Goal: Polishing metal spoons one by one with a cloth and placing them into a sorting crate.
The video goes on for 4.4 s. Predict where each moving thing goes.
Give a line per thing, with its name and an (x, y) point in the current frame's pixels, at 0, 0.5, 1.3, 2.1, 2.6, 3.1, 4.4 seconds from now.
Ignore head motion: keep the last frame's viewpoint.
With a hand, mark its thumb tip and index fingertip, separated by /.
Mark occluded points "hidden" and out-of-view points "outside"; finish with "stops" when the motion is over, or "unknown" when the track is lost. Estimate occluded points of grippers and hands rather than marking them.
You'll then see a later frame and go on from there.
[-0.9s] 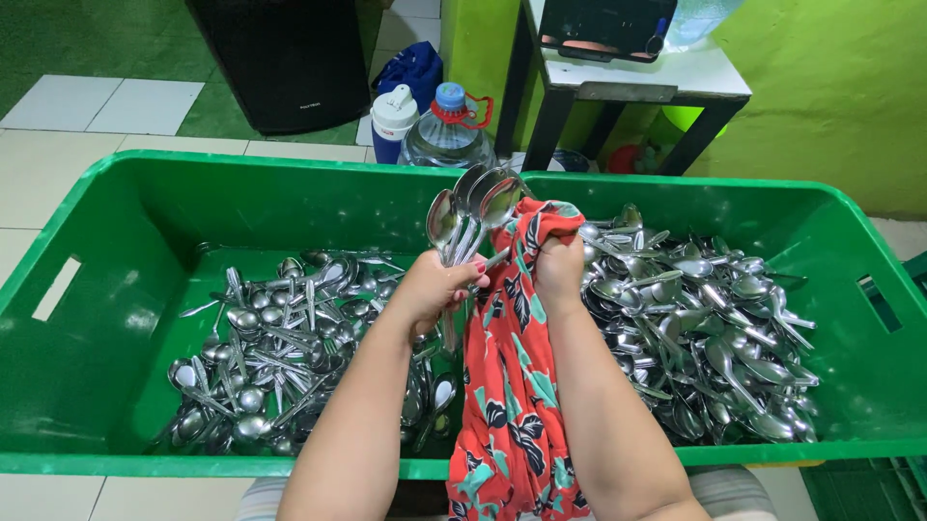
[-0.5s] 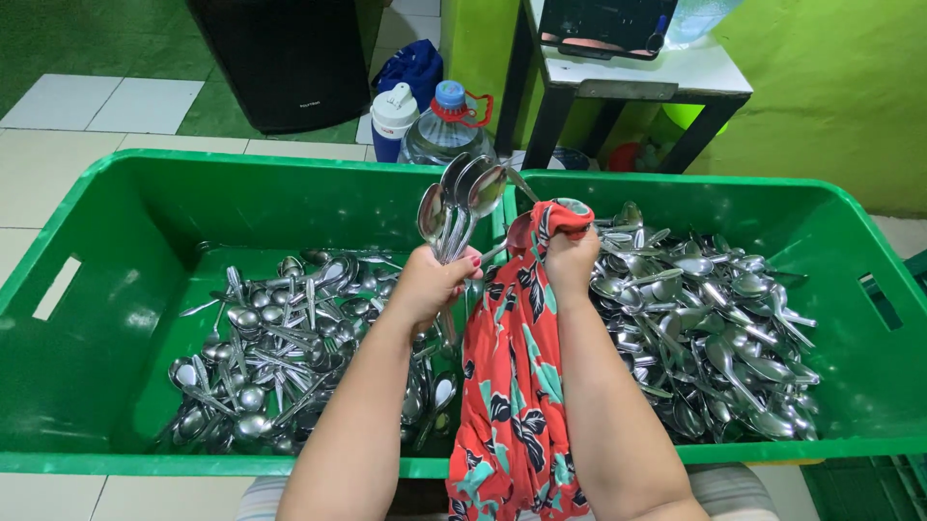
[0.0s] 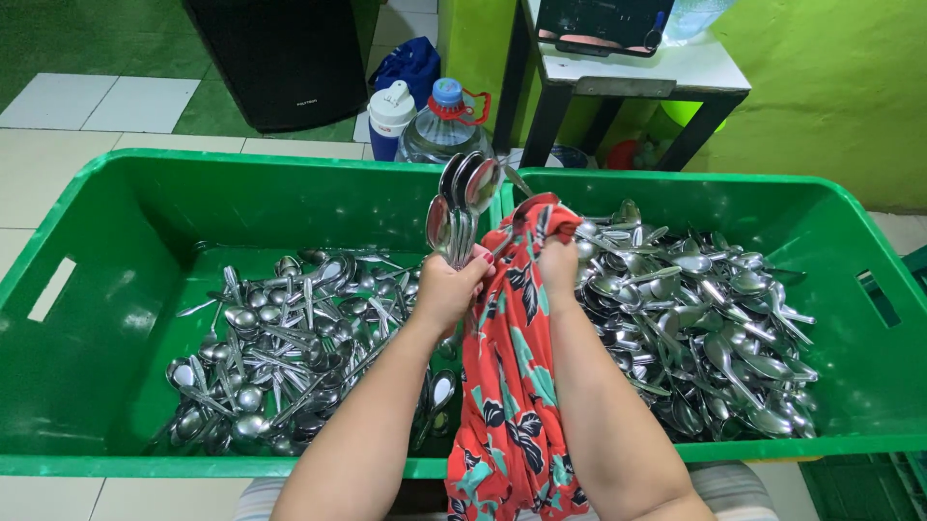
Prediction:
bunch of metal spoons: (459, 229) (446, 227) (448, 228) (430, 232) (441, 225) (455, 224) (464, 229)
metal spoon: (510, 236) (502, 223) (535, 217) (557, 185) hidden hidden hidden
metal spoon: hidden hidden hidden hidden (463, 218) (488, 233) (497, 251)
left hand: (487, 260)/(490, 261) (477, 253)/(474, 256) (486, 245)/(475, 254) (440, 254)/(457, 230) (456, 233)/(465, 230) (479, 249)/(479, 253) (481, 267)/(482, 266)
right hand: (546, 242)/(539, 232) (484, 239)/(484, 238) (546, 238)/(536, 228) (508, 237)/(507, 224) (532, 228)/(543, 235) (517, 209)/(524, 244) (556, 243)/(548, 231)

